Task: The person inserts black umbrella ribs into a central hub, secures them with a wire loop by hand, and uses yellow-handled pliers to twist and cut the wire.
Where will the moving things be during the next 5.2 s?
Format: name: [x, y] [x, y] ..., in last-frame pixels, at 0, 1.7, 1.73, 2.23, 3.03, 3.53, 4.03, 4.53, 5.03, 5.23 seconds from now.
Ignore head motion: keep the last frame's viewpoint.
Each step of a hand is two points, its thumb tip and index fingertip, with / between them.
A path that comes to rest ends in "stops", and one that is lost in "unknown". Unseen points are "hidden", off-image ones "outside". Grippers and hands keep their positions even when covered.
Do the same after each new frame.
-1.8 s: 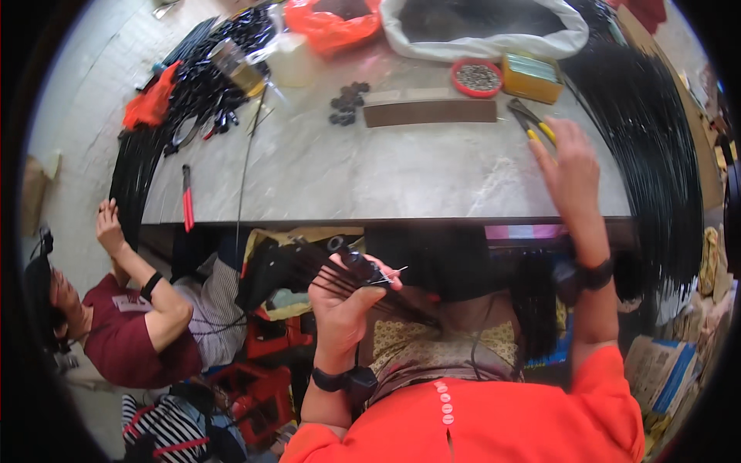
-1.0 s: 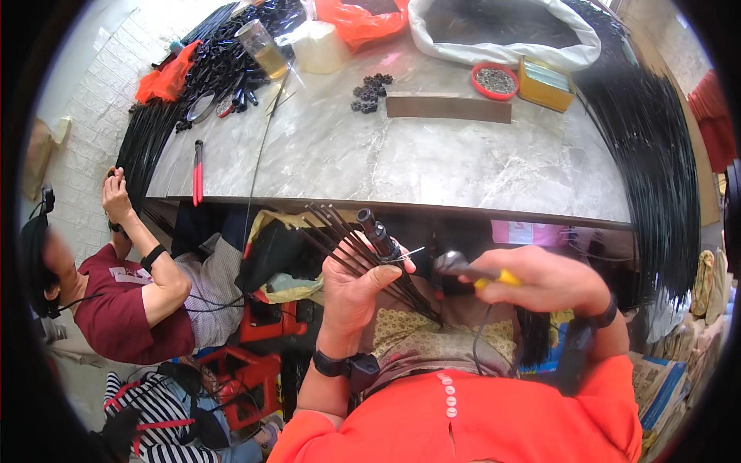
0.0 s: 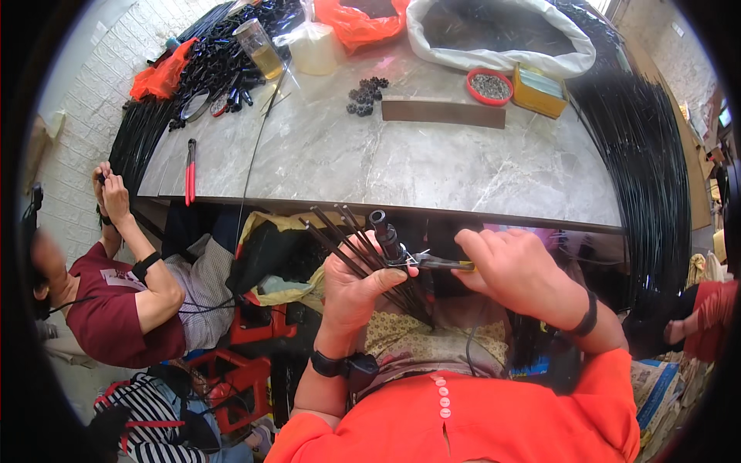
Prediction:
yellow-handled pliers: [457, 265] [485, 292] [488, 285] [487, 298] [491, 299] [477, 310] [469, 311] [427, 311] [462, 300] [476, 275]
black umbrella ribs wired to a hub: [382, 258] [420, 267] [418, 264] [418, 260] [417, 250] [410, 253] [398, 251] [372, 243] [395, 252] [397, 241]
left hand: [406, 274]/[392, 253] [441, 291]/[428, 260] [439, 288]/[426, 256] [432, 279]/[423, 245] [432, 269]/[424, 242] [424, 275]/[421, 248] [412, 280]/[413, 250] [381, 262]/[394, 244] [416, 271]/[410, 246] [416, 263]/[404, 229]
right hand: [468, 280]/[472, 255] [483, 316]/[488, 291] [491, 306]/[493, 278] [483, 342]/[500, 321] [480, 344]/[489, 298] [480, 329]/[457, 325] [480, 313]/[453, 334] [433, 319]/[424, 336] [468, 346]/[460, 314] [475, 312]/[484, 259]

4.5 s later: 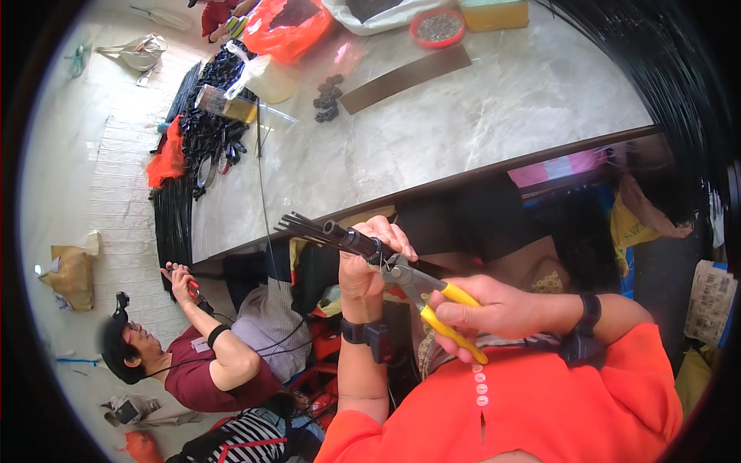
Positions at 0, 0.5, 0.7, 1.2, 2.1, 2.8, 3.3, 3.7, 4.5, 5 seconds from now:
yellow-handled pliers: [434, 299] [470, 277] [469, 249] [461, 270] [460, 298] [471, 279] [475, 239] [466, 224] [433, 252] [438, 252]
black umbrella ribs wired to a hub: [361, 247] [386, 247] [387, 236] [387, 241] [394, 254] [382, 235] [394, 226] [397, 223] [367, 233] [369, 233]
left hand: [376, 262]/[384, 239] [411, 260]/[402, 235] [411, 251]/[392, 220] [407, 256]/[393, 225] [412, 271]/[412, 242] [401, 252]/[400, 226] [415, 243]/[403, 214] [422, 235]/[408, 215] [384, 241]/[378, 219] [389, 243]/[378, 219]
right hand: [439, 307]/[441, 324] [487, 326]/[481, 288] [493, 284]/[479, 226] [481, 299]/[480, 235] [484, 307]/[476, 296] [486, 293]/[494, 300] [496, 261]/[528, 259] [494, 253]/[538, 243] [455, 272]/[444, 253] [461, 272]/[450, 254]

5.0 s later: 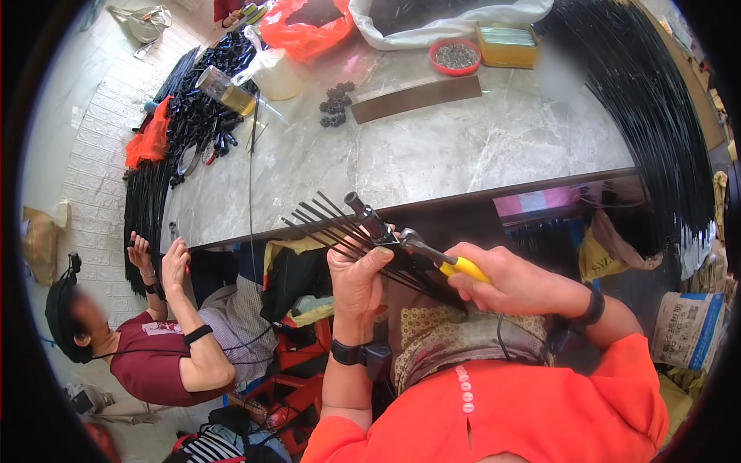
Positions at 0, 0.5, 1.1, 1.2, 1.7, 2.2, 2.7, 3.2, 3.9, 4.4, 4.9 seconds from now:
yellow-handled pliers: [449, 262] [447, 263] [435, 264] [434, 263] [431, 272] [462, 248] [537, 126] [546, 114] [545, 121] stops
black umbrella ribs wired to a hub: [372, 241] [372, 238] [366, 236] [363, 236] [352, 247] [339, 237] [385, 255] [389, 263] [369, 272] [362, 283] [358, 282]
left hand: [392, 252]/[382, 228] [396, 251]/[379, 226] [387, 245]/[373, 223] [382, 246]/[370, 224] [371, 254]/[361, 234] [342, 238]/[357, 237] [384, 255]/[373, 229] [406, 272]/[378, 241] [380, 280]/[354, 263] [379, 291]/[364, 258] [376, 288]/[363, 259]
right hand: [458, 285]/[448, 269] [455, 287]/[450, 271] [440, 284]/[441, 273] [437, 283]/[436, 275] [434, 290]/[431, 278] [427, 272]/[435, 263] [506, 136]/[523, 134] [514, 143]/[534, 124] [398, 289]/[403, 265] [392, 289]/[396, 268] [385, 292]/[390, 266]

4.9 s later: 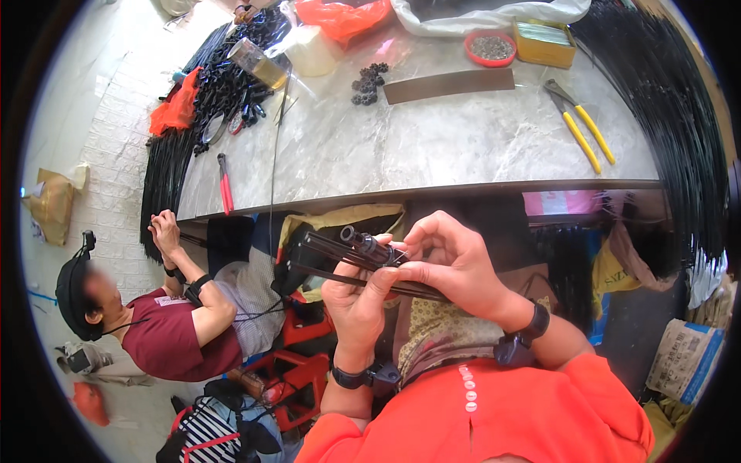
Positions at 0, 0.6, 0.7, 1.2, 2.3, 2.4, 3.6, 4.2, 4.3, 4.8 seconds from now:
yellow-handled pliers: [577, 120] [577, 120] [577, 120] [577, 120] [589, 116] [586, 121] [488, 255] [480, 240] [483, 245] [495, 282]
black umbrella ribs wired to a hub: [375, 259] [359, 265] [358, 265] [368, 248] [406, 251] [405, 251] [413, 252] [403, 246] [405, 250] [420, 266]
left hand: [393, 267]/[383, 236] [377, 271]/[363, 246] [379, 269]/[366, 246] [389, 249]/[376, 231] [427, 256]/[417, 236] [427, 257]/[418, 237] [436, 255]/[423, 237] [422, 251]/[407, 229] [427, 255]/[411, 231] [434, 279]/[427, 252]
right hand: [402, 272]/[409, 246] [401, 278]/[389, 255] [401, 278]/[387, 258] [413, 269]/[399, 244] [587, 108]/[575, 116] [594, 110]/[570, 121] [502, 268]/[499, 244] [499, 252]/[489, 211] [493, 279]/[493, 223] [500, 334]/[502, 296]

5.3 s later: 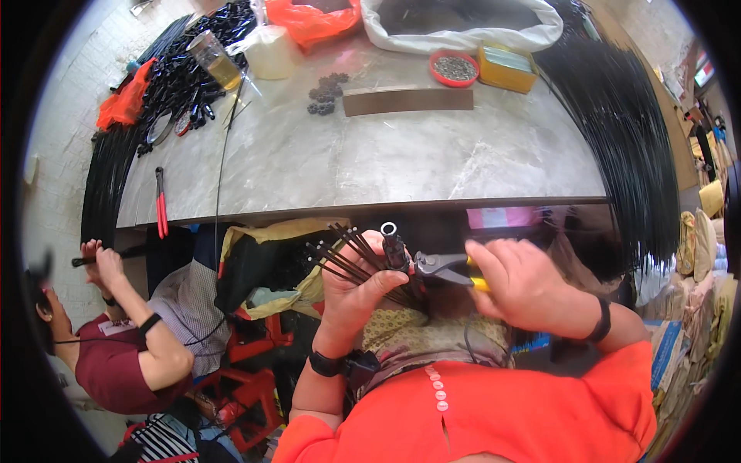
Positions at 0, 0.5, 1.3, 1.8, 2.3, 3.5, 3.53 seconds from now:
yellow-handled pliers: [469, 270] [471, 266] [473, 266] [466, 287] [458, 304] [446, 311] [446, 311]
black umbrella ribs wired to a hub: [386, 262] [390, 262] [396, 253] [401, 257] [397, 255] [385, 258] [384, 258]
left hand: [405, 279]/[389, 250] [412, 278]/[397, 251] [414, 267]/[401, 238] [416, 268]/[404, 243] [406, 272]/[401, 241] [390, 274]/[397, 242] [390, 274]/[397, 241]
right hand: [474, 290]/[474, 254] [484, 274]/[486, 234] [481, 278]/[487, 237] [479, 309]/[464, 275] [462, 324]/[439, 319] [462, 318]/[425, 339] [462, 319]/[425, 340]

